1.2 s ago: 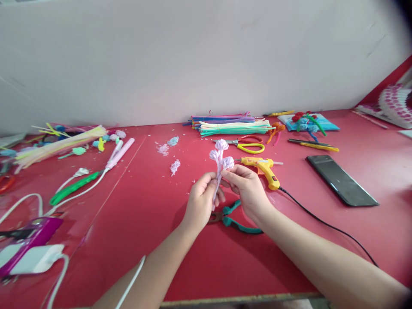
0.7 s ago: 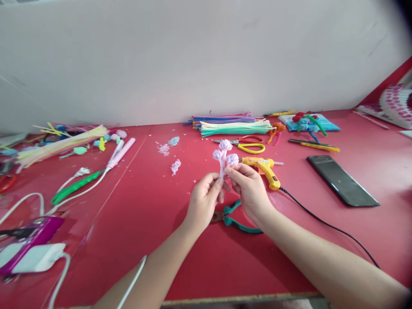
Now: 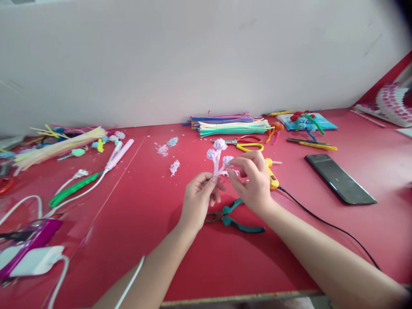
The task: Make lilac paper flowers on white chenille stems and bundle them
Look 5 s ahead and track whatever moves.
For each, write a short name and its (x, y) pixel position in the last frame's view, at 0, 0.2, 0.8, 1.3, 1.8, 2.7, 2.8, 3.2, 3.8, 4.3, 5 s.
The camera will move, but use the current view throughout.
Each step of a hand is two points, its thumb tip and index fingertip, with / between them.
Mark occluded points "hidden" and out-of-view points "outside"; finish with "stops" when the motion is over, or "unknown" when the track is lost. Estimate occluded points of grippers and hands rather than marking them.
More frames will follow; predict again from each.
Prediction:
bunch of lilac flowers on pale chenille stems: (218, 162) (220, 162) (218, 161) (213, 160) (214, 163) (226, 174) (223, 175) (221, 164) (222, 167) stops
left hand: (217, 177)/(220, 185) (219, 178)/(221, 186) (219, 178)/(221, 184) (213, 175)/(215, 180) (210, 175)/(212, 181) (216, 186)/(218, 193) (217, 182)/(219, 187) (216, 177)/(220, 177) (222, 183)/(224, 186) (220, 181)/(224, 184) (214, 181)/(218, 190)
right hand: (232, 170)/(228, 168) (231, 171)/(223, 169) (234, 169)/(228, 158) (223, 172)/(221, 173) (225, 179)/(216, 187) (223, 176)/(221, 182) (225, 174)/(224, 176) (219, 175)/(221, 179) (221, 178)/(224, 182) stops

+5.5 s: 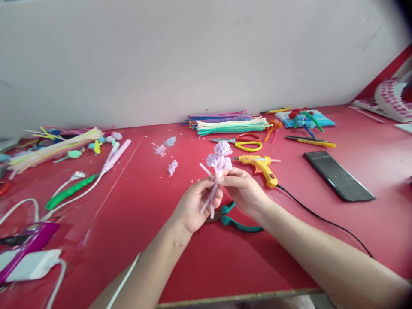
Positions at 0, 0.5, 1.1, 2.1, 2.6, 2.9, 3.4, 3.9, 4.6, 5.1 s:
left hand: (215, 181)/(219, 184) (211, 181)/(214, 186) (212, 179)/(215, 184) (220, 179)/(223, 180) (220, 178)/(225, 178) (220, 178)/(224, 178) (219, 178)/(224, 181) (219, 179)/(220, 182) stops
right hand: (218, 180)/(222, 182) (217, 174)/(218, 180) (218, 176)/(223, 180) (219, 174)/(224, 180) (224, 169)/(223, 174) (223, 169)/(224, 174) (224, 170)/(227, 175) (225, 169)/(227, 174) (225, 168)/(224, 171) (221, 173)/(221, 171)

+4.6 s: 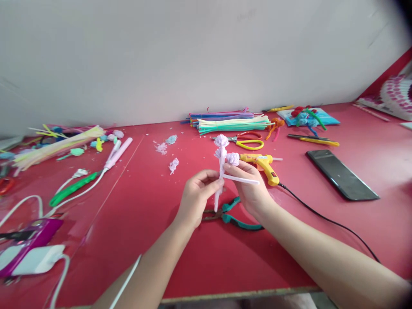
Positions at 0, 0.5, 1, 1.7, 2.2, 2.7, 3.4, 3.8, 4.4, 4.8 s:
bunch of lilac flowers on pale chenille stems: (223, 167) (221, 172) (219, 172) (218, 172) (217, 171) (216, 172) (204, 165) (208, 169) (214, 170) (212, 170)
left hand: (223, 179)/(222, 179) (220, 177)/(222, 176) (218, 178)/(218, 179) (219, 178)/(220, 182) (218, 177)/(218, 181) (217, 177)/(218, 179) (205, 170)/(206, 175) (208, 172)/(207, 176) (213, 174)/(215, 176) (214, 176)/(216, 173)
right hand: (226, 166)/(225, 168) (222, 171)/(222, 169) (219, 173)/(219, 172) (220, 174)/(218, 175) (219, 174)/(220, 174) (217, 180)/(219, 179) (233, 163)/(235, 174) (211, 184)/(213, 191) (217, 184)/(215, 189) (217, 182)/(220, 191)

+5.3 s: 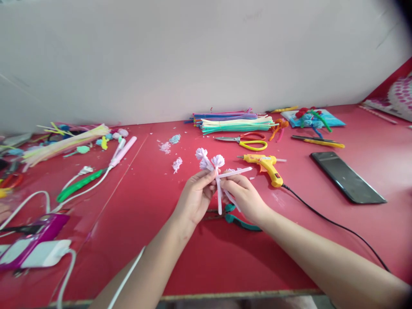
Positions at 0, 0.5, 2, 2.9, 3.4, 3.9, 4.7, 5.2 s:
bunch of lilac flowers on pale chenille stems: (214, 170) (212, 170) (231, 172) (222, 160) (232, 165) (231, 166) (227, 169) (226, 162)
left hand: (219, 172)/(217, 175) (216, 171)/(214, 175) (231, 183)/(232, 180) (216, 172)/(219, 174) (221, 183)/(221, 178) (219, 182)/(221, 180) (219, 178)/(225, 185) (217, 177)/(221, 183)
right hand: (219, 184)/(222, 194) (217, 186)/(221, 197) (234, 163)/(237, 168) (224, 172)/(224, 173) (225, 173)/(225, 170) (224, 175)/(227, 173) (225, 180)/(226, 176) (222, 175)/(222, 174)

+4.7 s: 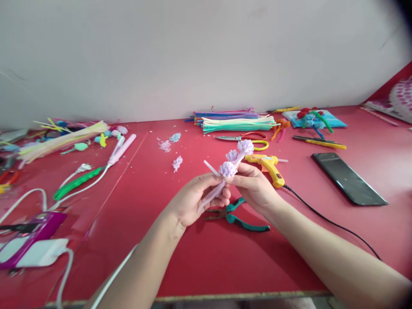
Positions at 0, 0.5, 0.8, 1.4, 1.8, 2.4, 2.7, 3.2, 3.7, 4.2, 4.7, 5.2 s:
bunch of lilac flowers on pale chenille stems: (229, 168) (228, 162) (227, 165) (227, 163) (226, 164) (234, 164) (234, 166) (230, 167) (229, 167) (229, 165) (233, 165) (237, 174)
left hand: (221, 178)/(227, 185) (219, 176)/(223, 183) (221, 176)/(225, 181) (222, 174)/(225, 183) (221, 174)/(225, 181) (216, 179)/(221, 178) (219, 181)/(222, 181) (220, 175)/(222, 182) (220, 174)/(220, 185) (217, 180)/(219, 187) (220, 177)/(222, 183) (228, 183)/(232, 196)

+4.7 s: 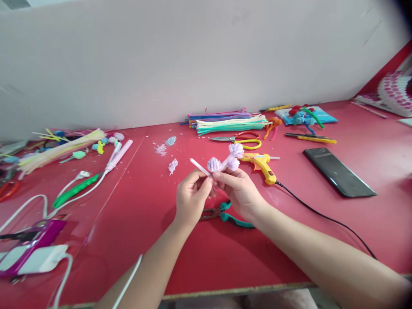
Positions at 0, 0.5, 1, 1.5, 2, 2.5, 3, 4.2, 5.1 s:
bunch of lilac flowers on pale chenille stems: (222, 166) (225, 174) (225, 165) (228, 150) (247, 179) (257, 201) (245, 194) (237, 181) (251, 194)
left hand: (211, 178)/(213, 183) (218, 183)/(221, 195) (217, 176)/(220, 184) (211, 164)/(216, 166) (220, 181)/(233, 177) (238, 194)/(242, 196) (238, 191)/(234, 201) (229, 182)/(230, 188) (234, 188)/(238, 188)
right hand: (216, 175)/(218, 179) (219, 185)/(222, 182) (220, 176)/(219, 176) (223, 161)/(224, 162) (237, 177)/(232, 183) (250, 197)/(248, 199) (250, 193)/(246, 199) (246, 179)/(248, 188) (246, 183)/(243, 185)

